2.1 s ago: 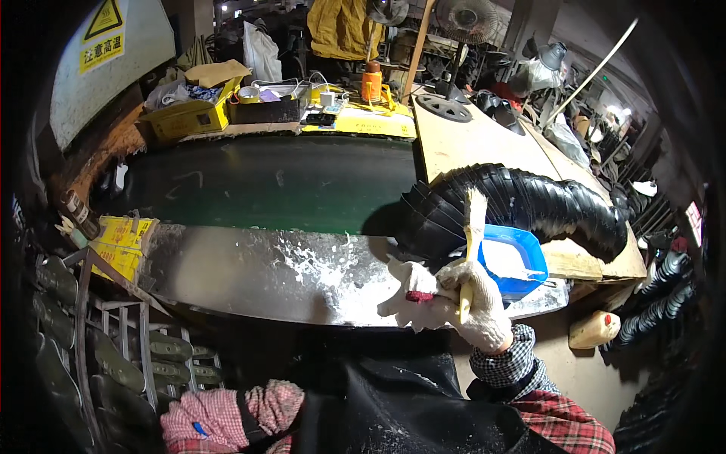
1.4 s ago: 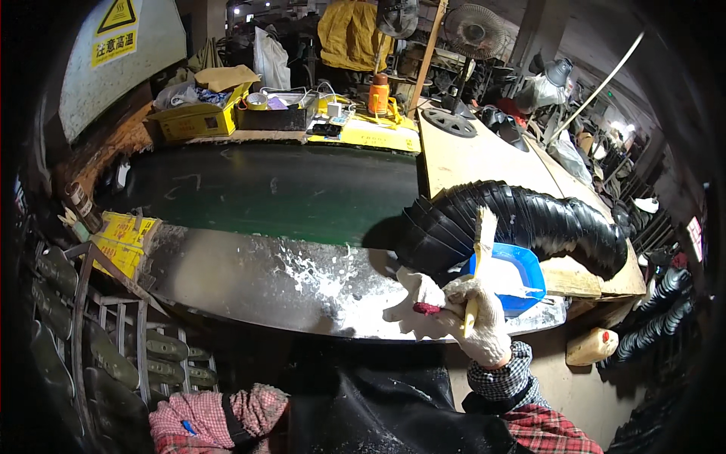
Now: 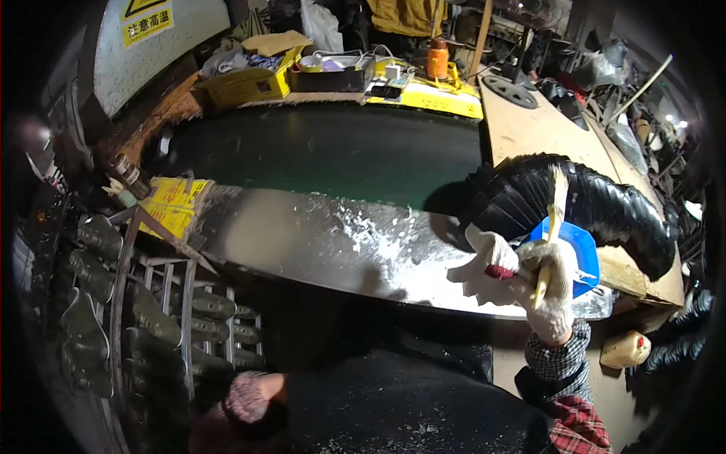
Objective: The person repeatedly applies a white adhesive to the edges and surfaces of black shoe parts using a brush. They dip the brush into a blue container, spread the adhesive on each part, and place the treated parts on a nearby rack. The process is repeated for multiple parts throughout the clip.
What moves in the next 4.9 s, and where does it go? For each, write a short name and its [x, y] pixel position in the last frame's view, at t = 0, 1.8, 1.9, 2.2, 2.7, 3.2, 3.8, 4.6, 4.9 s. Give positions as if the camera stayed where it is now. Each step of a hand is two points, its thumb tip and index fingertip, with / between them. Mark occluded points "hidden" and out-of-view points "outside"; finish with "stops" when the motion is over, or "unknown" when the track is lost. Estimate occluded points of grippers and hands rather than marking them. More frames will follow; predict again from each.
wooden-handled glue brush: [554, 227] [441, 198] [442, 200] [412, 216] [334, 257] [374, 235] [362, 284] [590, 284] [586, 299]
black shoe upper: [481, 204] [481, 204] [481, 204] [481, 204] [481, 204] [481, 204] [481, 204] [496, 217] [436, 203]
left hand: [330, 393]/[346, 383] [401, 289]/[398, 285] [408, 305]/[405, 300] [382, 279]/[382, 263] [341, 272]/[335, 239] [362, 216]/[373, 195] [382, 207]/[411, 213] [459, 197]/[466, 196] [392, 215]/[389, 204]
right hand: [507, 289]/[524, 256] [414, 237]/[418, 217] [413, 241]/[418, 221] [381, 267]/[381, 263] [326, 312]/[318, 299] [344, 291]/[345, 279] [367, 348]/[357, 333] [580, 313]/[586, 299] [575, 326]/[588, 312]

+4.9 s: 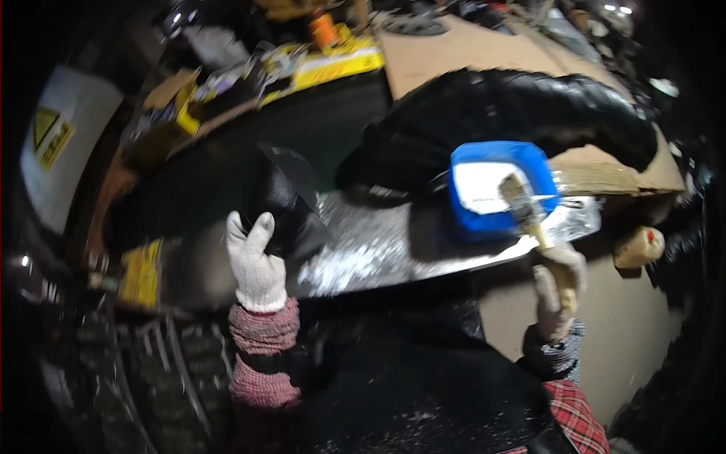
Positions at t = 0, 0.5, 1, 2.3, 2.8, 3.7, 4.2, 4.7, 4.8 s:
wooden-handled glue brush: [537, 233] [567, 214] [531, 169] [215, 296] [315, 284] [353, 321] [335, 226] [393, 225] [382, 232]
black shoe upper: [284, 202] [230, 260] [214, 259] [257, 259] [258, 241] [256, 272] [250, 276] [130, 214] [130, 214]
left hand: [267, 225]/[263, 215] [244, 292]/[235, 284] [222, 274]/[209, 257] [278, 285]/[273, 259] [236, 262]/[241, 247] [273, 289]/[284, 288] [245, 288]/[253, 270] [181, 227]/[191, 220] [189, 256]/[195, 246]
right hand: [531, 270]/[544, 249] [588, 245]/[595, 219] [534, 159]/[536, 162] [223, 303]/[223, 288] [323, 290]/[322, 273] [373, 322]/[357, 301] [347, 240]/[342, 218] [403, 232]/[404, 221] [396, 236]/[396, 223]

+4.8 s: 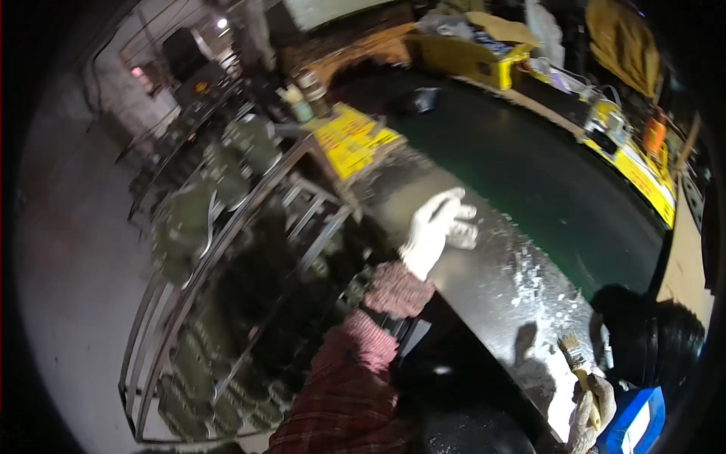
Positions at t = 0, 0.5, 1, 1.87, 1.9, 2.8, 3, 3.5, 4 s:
wooden-handled glue brush: [582, 377] [583, 393] [582, 443] hidden hidden [495, 384] [504, 369] [486, 411] [479, 385]
green shoe last with white sole: hidden [265, 250] [277, 234] [472, 336] [469, 337] [471, 331] [470, 323] [467, 325] [459, 337]
left hand: [450, 203]/[457, 198] [274, 300]/[264, 284] [268, 247]/[273, 233] [416, 336]/[457, 362] [415, 334]/[454, 366] [420, 331]/[459, 353] [419, 322]/[459, 353] [417, 325]/[447, 347] [395, 326]/[436, 359]
right hand: [586, 393]/[592, 380] [592, 413]/[599, 397] outside/[588, 446] unknown

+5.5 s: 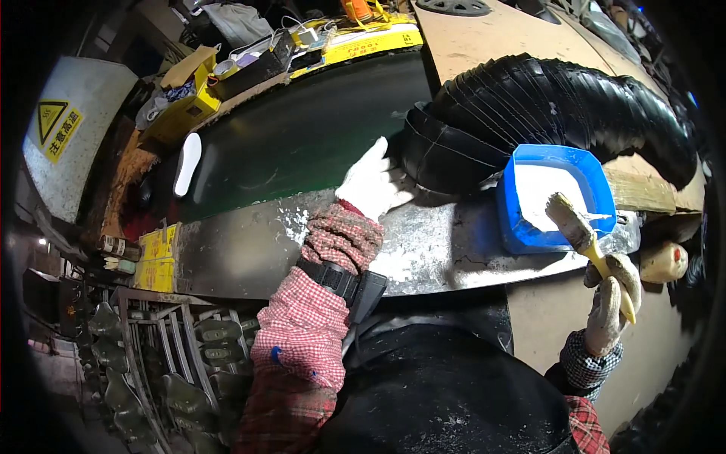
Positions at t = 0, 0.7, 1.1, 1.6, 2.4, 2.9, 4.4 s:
wooden-handled glue brush: [592, 252] [586, 260] [581, 255] [525, 242] [610, 200] [525, 202] [286, 234]
black shoe upper: [437, 153] [430, 161] [227, 214] [235, 261] [301, 268] [301, 260] [289, 281]
left hand: [384, 140]/[407, 153] [408, 154]/[417, 148] [245, 223]/[235, 214] [245, 271]/[225, 239] [304, 293]/[323, 287] [339, 290]/[322, 270] [315, 293]/[311, 274]
right hand: [606, 282]/[607, 257] [603, 289]/[606, 260] [603, 281]/[604, 252] [559, 282]/[560, 245] [622, 196]/[618, 190] [564, 226]/[552, 198] [295, 263]/[296, 235]

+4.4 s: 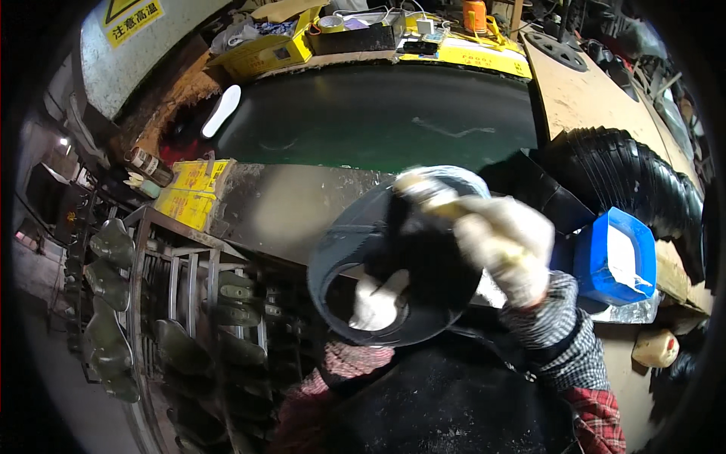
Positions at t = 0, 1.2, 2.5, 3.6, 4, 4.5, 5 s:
wooden-handled glue brush: [456, 211] [481, 299] [449, 289] [523, 277] [659, 268] [619, 270] [449, 302]
black shoe upper: [397, 259] [363, 250] [223, 123] stops
green shoe last with white sole: [181, 346] [181, 346] [153, 371] [194, 341] [413, 265] [379, 311] [376, 295]
left hand: [402, 278]/[404, 258] [364, 255]/[383, 248] [174, 379]/[168, 371] [215, 375]/[233, 332] [322, 286]/[365, 267] [331, 316]/[389, 333] [348, 315]/[393, 322]
right hand: [466, 243]/[458, 215] [499, 312]/[498, 291] [474, 295]/[472, 278] [551, 300]/[546, 286] [667, 266]/[662, 266] [634, 279]/[629, 265] [454, 274]/[451, 274]

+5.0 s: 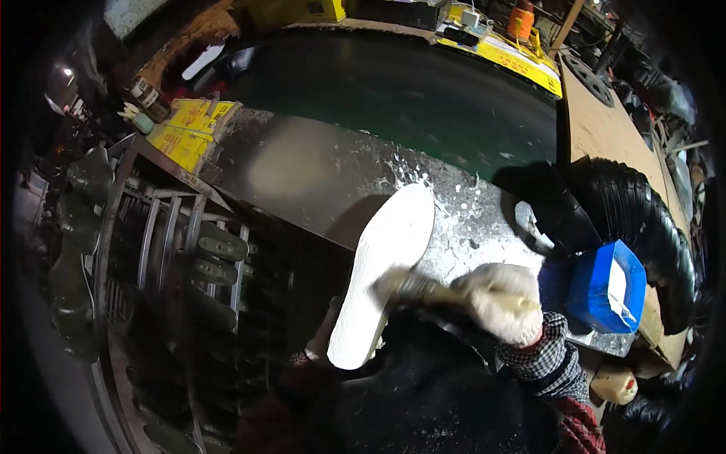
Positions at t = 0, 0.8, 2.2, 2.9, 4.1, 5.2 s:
wooden-handled glue brush: [456, 295] [406, 343] [600, 277] [640, 295] [376, 268] [509, 323]
green shoe last with white sole: [380, 276] [366, 319] [395, 47] stops
black shoe upper: [558, 210] [558, 210] [558, 210] [477, 209] [415, 215] [366, 244]
left hand: [332, 291]/[380, 305] [337, 281]/[375, 283] [259, 140]/[281, 140] [429, 155]/[455, 158] [400, 265]/[405, 254] [367, 263]/[366, 239]
right hand: [467, 267]/[462, 266] [425, 354]/[417, 337] [606, 309]/[611, 291] [646, 300]/[644, 297] [388, 311]/[381, 258] [514, 334]/[505, 330]

